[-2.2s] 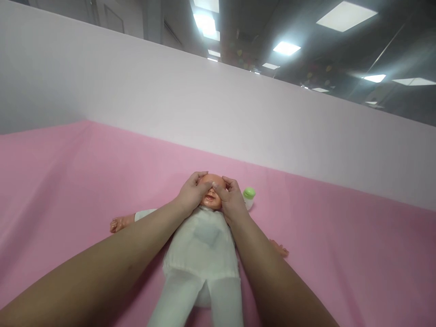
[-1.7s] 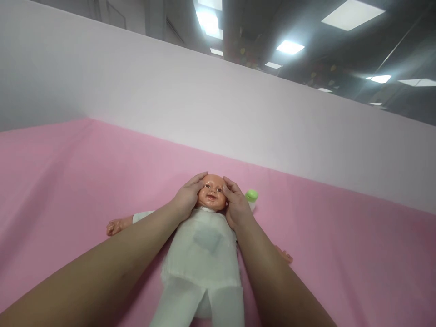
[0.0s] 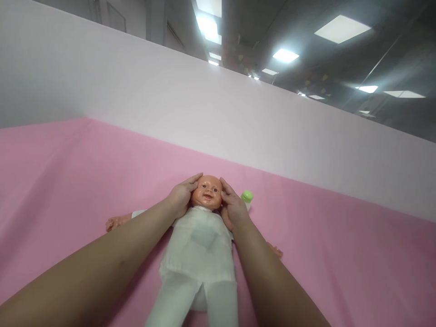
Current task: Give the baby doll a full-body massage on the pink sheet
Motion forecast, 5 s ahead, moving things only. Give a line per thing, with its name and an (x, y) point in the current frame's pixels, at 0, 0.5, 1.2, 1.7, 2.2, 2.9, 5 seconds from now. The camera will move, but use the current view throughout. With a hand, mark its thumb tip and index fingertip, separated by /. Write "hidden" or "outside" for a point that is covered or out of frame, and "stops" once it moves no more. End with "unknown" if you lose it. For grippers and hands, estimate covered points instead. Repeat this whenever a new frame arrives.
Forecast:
left hand: (201, 183)/(203, 175) (209, 186)/(205, 177) (202, 187)/(204, 177) (210, 189)/(205, 178) (206, 183)/(207, 178) (208, 187)/(205, 178) (210, 194)/(208, 182)

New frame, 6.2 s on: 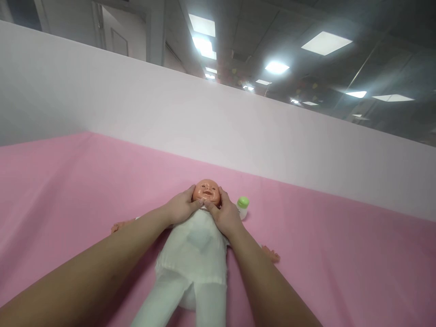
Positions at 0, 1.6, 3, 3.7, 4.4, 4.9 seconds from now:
left hand: (207, 200)/(206, 190) (202, 191)/(206, 189) (201, 188)/(207, 190) (205, 195)/(207, 190) (208, 201)/(206, 191) (204, 193)/(206, 191)
right hand: (205, 201)/(220, 187) (216, 195)/(217, 187) (217, 195)/(217, 188) (212, 199)/(216, 191) (204, 202)/(216, 193) (216, 196)/(216, 192)

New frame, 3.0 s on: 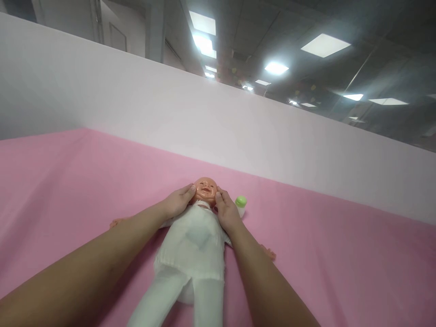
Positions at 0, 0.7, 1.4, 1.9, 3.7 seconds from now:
baby doll in white outfit: (193, 244) (193, 244) (192, 245) (192, 244) (193, 265)
left hand: (200, 186)/(205, 189) (204, 194)/(205, 188) (206, 199)/(204, 189) (203, 192)/(205, 189) (231, 186)/(230, 196)
right hand: (215, 193)/(215, 187) (210, 197)/(215, 189) (202, 201)/(215, 192) (214, 195)/(214, 191) (244, 212)/(240, 195)

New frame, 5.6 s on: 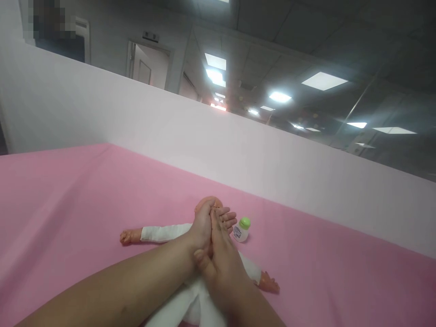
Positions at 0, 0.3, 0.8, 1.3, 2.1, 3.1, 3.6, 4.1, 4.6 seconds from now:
baby doll in white outfit: (191, 287) (191, 287) (191, 287) (191, 287) (191, 287) (198, 264) (199, 264) (197, 260) (200, 270)
left hand: (215, 199)/(230, 209) (201, 189)/(218, 198) (205, 193)/(223, 202) (195, 185)/(212, 194) (197, 184)/(214, 194) (192, 234)/(196, 237) (194, 235)/(197, 239) outside (200, 250)/(207, 234)
right hand: (193, 252)/(212, 211) (189, 258)/(205, 217) (173, 276)/(199, 219) (181, 268)/(201, 218) (182, 264)/(201, 219) outside/(181, 269) (224, 251)/(219, 234) (232, 270)/(216, 253) (229, 267)/(216, 255)

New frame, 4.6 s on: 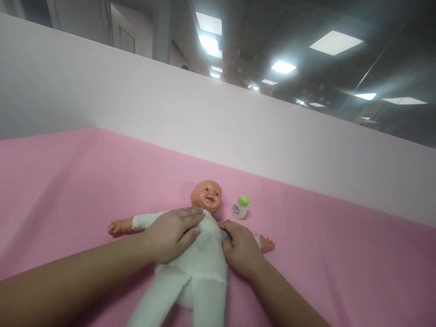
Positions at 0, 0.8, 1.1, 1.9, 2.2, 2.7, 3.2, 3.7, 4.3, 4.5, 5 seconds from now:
baby doll in white outfit: (199, 249) (198, 239) (191, 247) (197, 239) (201, 251) (199, 249) (200, 246) (198, 248) (201, 239) (199, 238) (205, 243)
left hand: (198, 230)/(206, 215) (194, 217)/(199, 215) (195, 219)/(200, 217) outside/(246, 291) (204, 266)/(222, 239) (196, 221)/(201, 214) (196, 222)/(201, 212) (197, 223)/(201, 213) (216, 301)/(222, 291) (219, 313)/(235, 311) (206, 253)/(210, 218)
right hand: (229, 243)/(215, 233) (177, 307)/(165, 272) (196, 277)/(195, 231) (227, 236)/(218, 229) (226, 237)/(220, 234) (225, 242)/(213, 226) (165, 324)/(158, 295) (207, 252)/(206, 222) (228, 233)/(218, 229) stops

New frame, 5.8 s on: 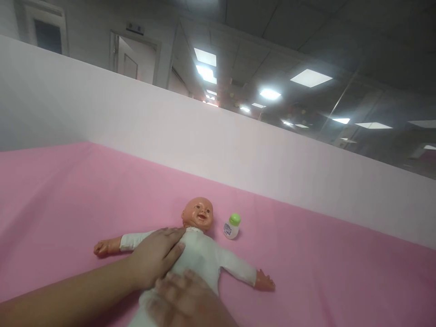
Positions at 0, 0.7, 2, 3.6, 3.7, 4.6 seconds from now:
left hand: (186, 244)/(191, 233) (172, 249)/(173, 235) (141, 214)/(141, 204) (140, 215)/(141, 210) stops
right hand: outside/(140, 305) (215, 264)/(217, 247) (264, 241)/(260, 242) (257, 254)/(252, 250) (257, 257)/(253, 253) (256, 251)/(254, 247)

